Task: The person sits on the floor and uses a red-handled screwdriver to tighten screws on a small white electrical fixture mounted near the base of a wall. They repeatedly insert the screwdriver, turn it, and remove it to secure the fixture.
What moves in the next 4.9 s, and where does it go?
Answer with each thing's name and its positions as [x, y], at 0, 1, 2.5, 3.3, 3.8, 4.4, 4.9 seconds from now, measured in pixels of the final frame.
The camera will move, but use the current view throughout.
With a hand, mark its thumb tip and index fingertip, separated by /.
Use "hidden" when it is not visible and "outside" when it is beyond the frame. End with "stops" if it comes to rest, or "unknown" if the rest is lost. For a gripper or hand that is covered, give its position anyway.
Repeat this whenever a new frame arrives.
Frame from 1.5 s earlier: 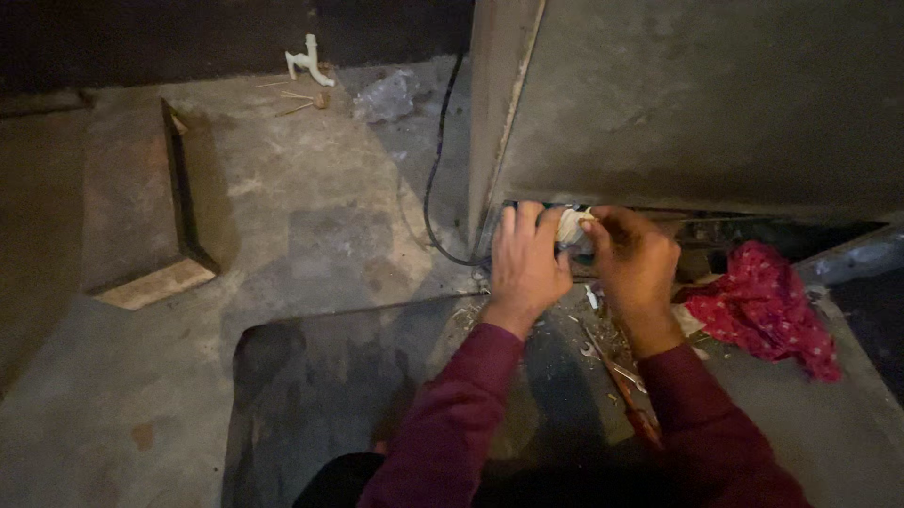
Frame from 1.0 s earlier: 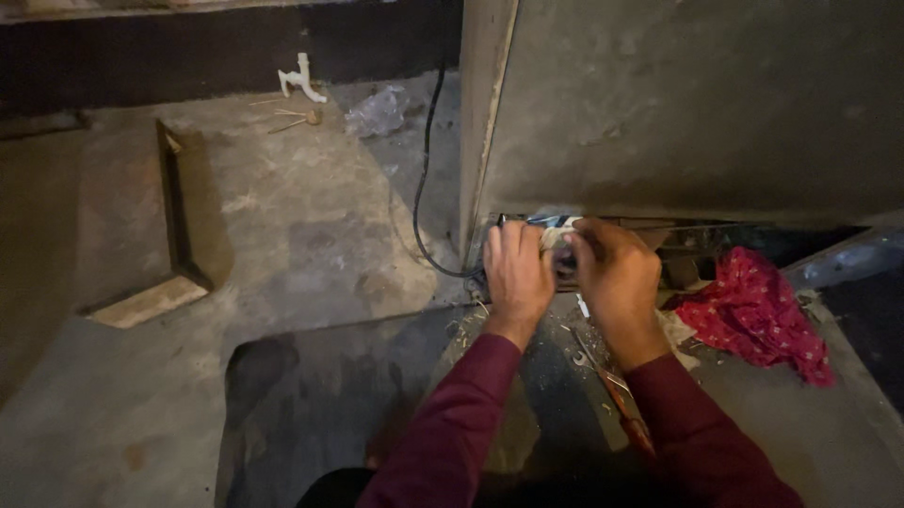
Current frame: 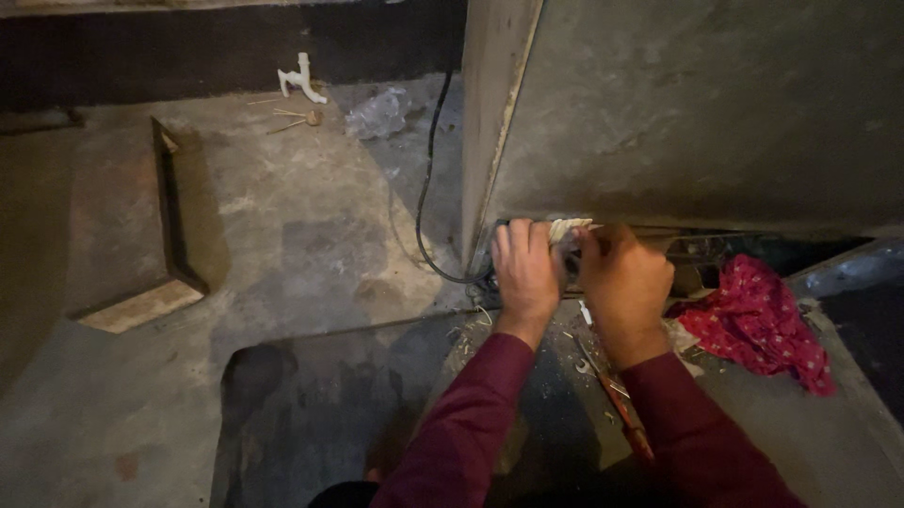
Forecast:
white electrical fixture: [565, 231] [572, 227] [569, 226] [580, 229] stops
right hand: [580, 230]/[599, 238] [575, 231]/[572, 228] [579, 225]/[580, 228] [592, 226]/[591, 247] [587, 228]/[589, 234] [592, 227]/[594, 233] [577, 254]/[585, 222]

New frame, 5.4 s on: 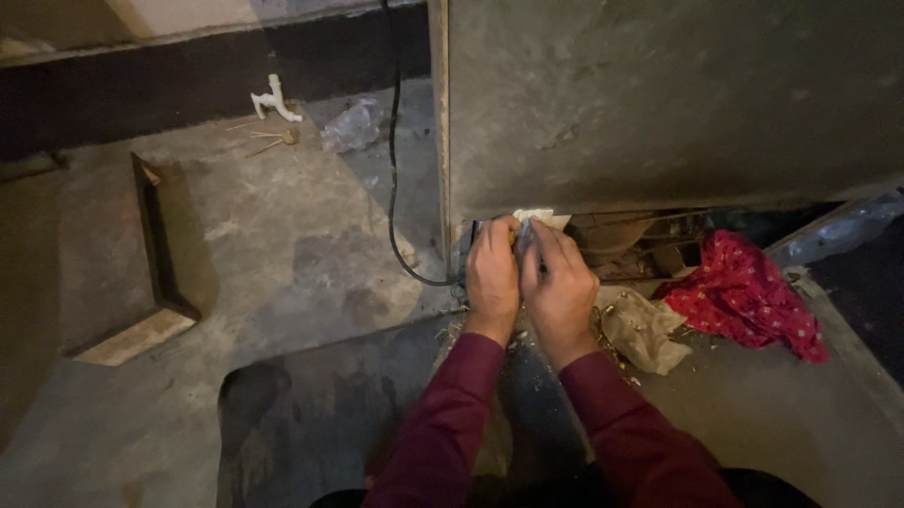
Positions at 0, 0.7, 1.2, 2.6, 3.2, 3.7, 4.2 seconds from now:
white electrical fixture: [531, 222] [526, 227] [527, 231] [690, 398] stops
red-handled screwdriver: hidden hidden hidden [598, 377] [572, 378] [582, 373] [581, 371]
left hand: [514, 240]/[511, 223] [511, 240]/[510, 225] [519, 242]/[511, 224] [587, 394]/[604, 404] [597, 422]/[581, 391] stops
right hand: [531, 244]/[535, 219] [534, 244]/[539, 215] [536, 253]/[538, 222] [611, 403]/[606, 389] [579, 445]/[581, 409] [593, 442]/[593, 412] [593, 441]/[596, 409]

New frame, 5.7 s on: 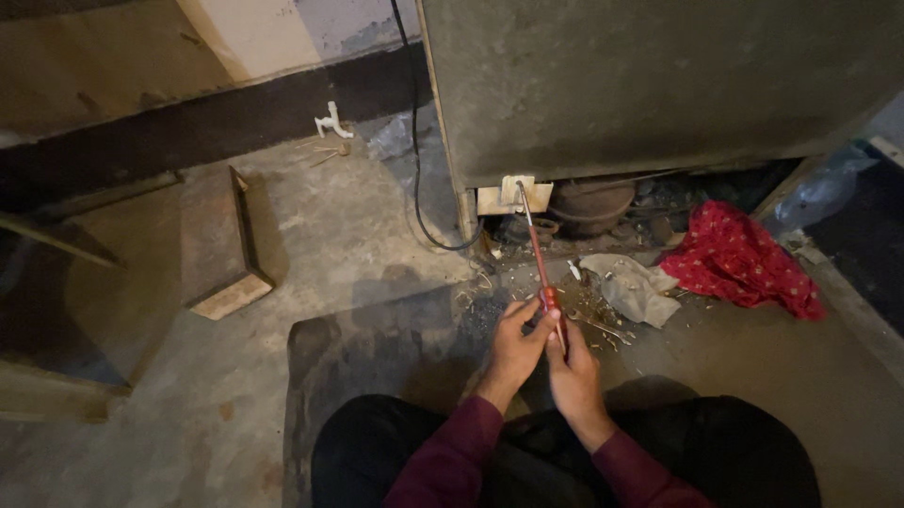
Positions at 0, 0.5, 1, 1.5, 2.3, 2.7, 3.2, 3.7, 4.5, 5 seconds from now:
left hand: [556, 314]/[540, 297] [556, 313]/[542, 297] [557, 313]/[540, 295] [554, 314]/[544, 295] [553, 314]/[540, 294] [554, 316]/[543, 294] [543, 293]/[563, 300] [535, 280]/[564, 291] [539, 267]/[557, 275] [529, 274]/[555, 280]
right hand: [552, 334]/[558, 316] [554, 334]/[559, 318] [558, 332]/[551, 316] [556, 332]/[553, 317] [565, 327]/[553, 318] [566, 327]/[555, 323] [569, 312]/[552, 325] [542, 310]/[560, 298] [562, 297]/[549, 307] [552, 305]/[539, 306]

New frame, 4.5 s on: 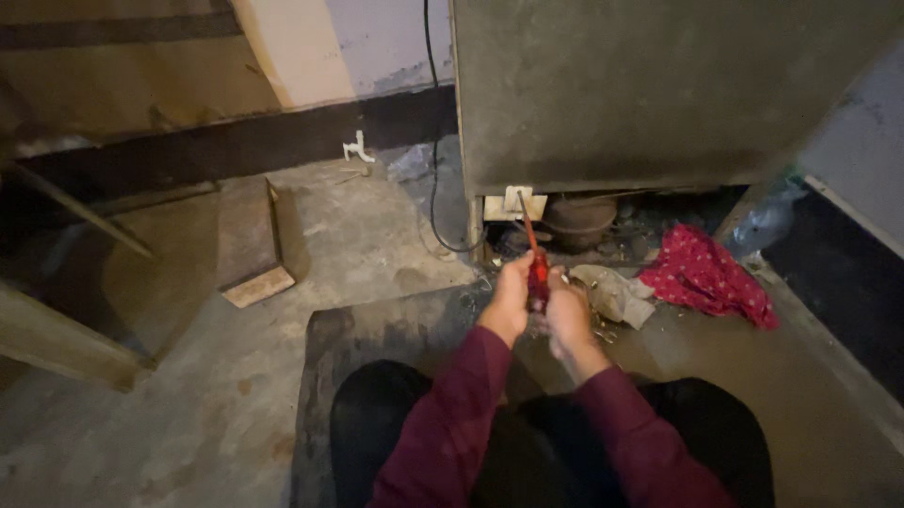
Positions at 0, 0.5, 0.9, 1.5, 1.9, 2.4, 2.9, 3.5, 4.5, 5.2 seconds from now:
left hand: [530, 254]/[545, 260] [522, 256]/[543, 262] [548, 253]/[558, 255] [540, 257]/[548, 258] [544, 249]/[556, 259] [540, 252]/[552, 263] [533, 267]/[543, 274] [533, 278]/[544, 278] [532, 263]/[544, 272] [537, 271]/[544, 278]
right hand: [547, 270]/[537, 283] [539, 276]/[529, 282] [550, 268]/[559, 287] [552, 266]/[568, 289] [553, 264]/[554, 287] [552, 267]/[530, 285] [553, 275]/[541, 292] [545, 285]/[551, 289] [528, 282]/[531, 278] [535, 292]/[548, 283]

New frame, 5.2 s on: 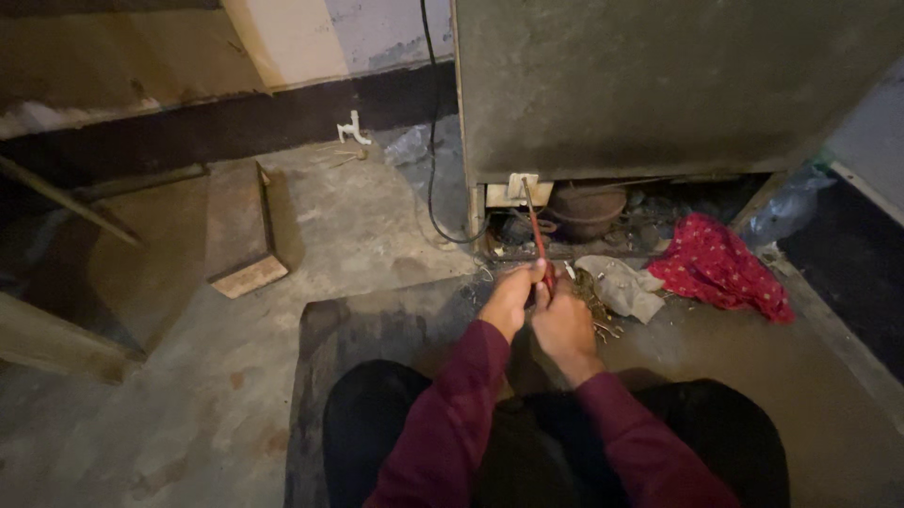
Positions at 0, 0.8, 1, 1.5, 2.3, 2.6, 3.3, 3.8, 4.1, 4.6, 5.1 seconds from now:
red-handled screwdriver: [542, 254] [537, 313] [546, 318] [576, 325] [572, 334] [621, 325] [602, 337] [616, 327] [655, 318] [558, 333] [583, 331]
small translucent plastic bag: [621, 286] [621, 286] [621, 286] [621, 286] [526, 289] [610, 273] [494, 286] [495, 271] [492, 272] [487, 281] [484, 281]
left hand: [542, 260]/[549, 267] [526, 323]/[526, 320] [507, 317]/[511, 314] [494, 322]/[490, 321] [509, 329]/[509, 313] [510, 333]/[510, 315] [481, 311]/[473, 306] [506, 306]/[490, 272] [507, 311]/[491, 282] [511, 320]/[508, 298] [507, 329]/[500, 305]
right hand: [542, 283]/[555, 274] [549, 330]/[547, 354] [554, 340]/[558, 358] [576, 329]/[596, 350] [584, 345]/[596, 367] [618, 333]/[627, 350] [610, 346]/[613, 355] [611, 335]/[622, 349] [650, 317]/[669, 339] [563, 343]/[574, 352] [587, 347]/[597, 348]

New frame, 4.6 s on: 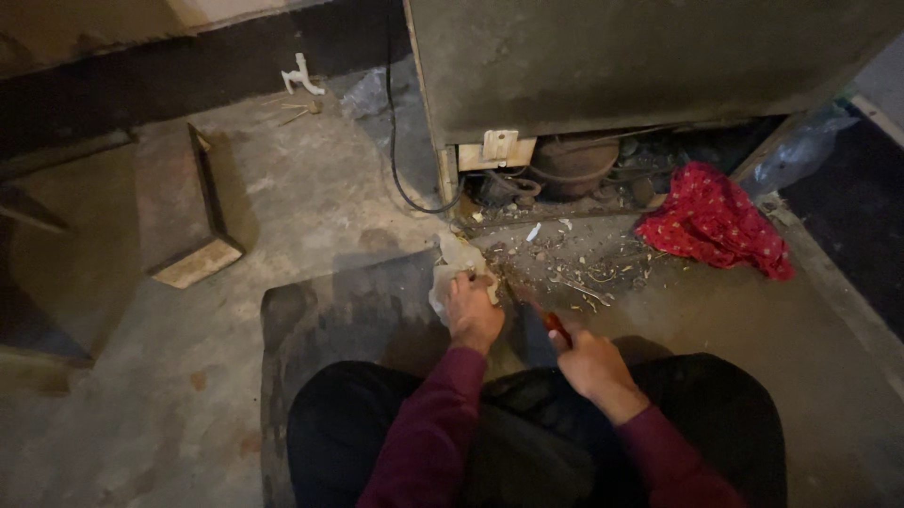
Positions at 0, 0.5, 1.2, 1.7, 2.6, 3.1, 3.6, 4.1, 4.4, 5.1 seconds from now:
red-handled screwdriver: [548, 319] [577, 314] [576, 310] [580, 306] [540, 317] [520, 321] [527, 319] [536, 320] [537, 319] [535, 309]
small translucent plastic bag: [460, 274] [458, 272] [459, 275] [414, 284] [397, 300] [393, 307] [394, 294] [391, 293] [391, 291] [426, 294]
left hand: [495, 306]/[491, 280] [491, 315]/[482, 287] [493, 317]/[485, 288] [479, 315]/[441, 287] [480, 332]/[455, 318] [470, 329]/[447, 317] [462, 315]/[450, 309] [453, 297]/[444, 291] [450, 292]/[441, 289] [470, 260]/[466, 267]
right hand: [555, 332]/[567, 338] [582, 333]/[593, 332] [573, 319]/[583, 314] [582, 314]/[601, 324] [543, 334]/[546, 309] [528, 345]/[528, 317] [537, 339]/[536, 313] [542, 334]/[544, 310] [543, 332]/[546, 310] [544, 322]/[547, 298]

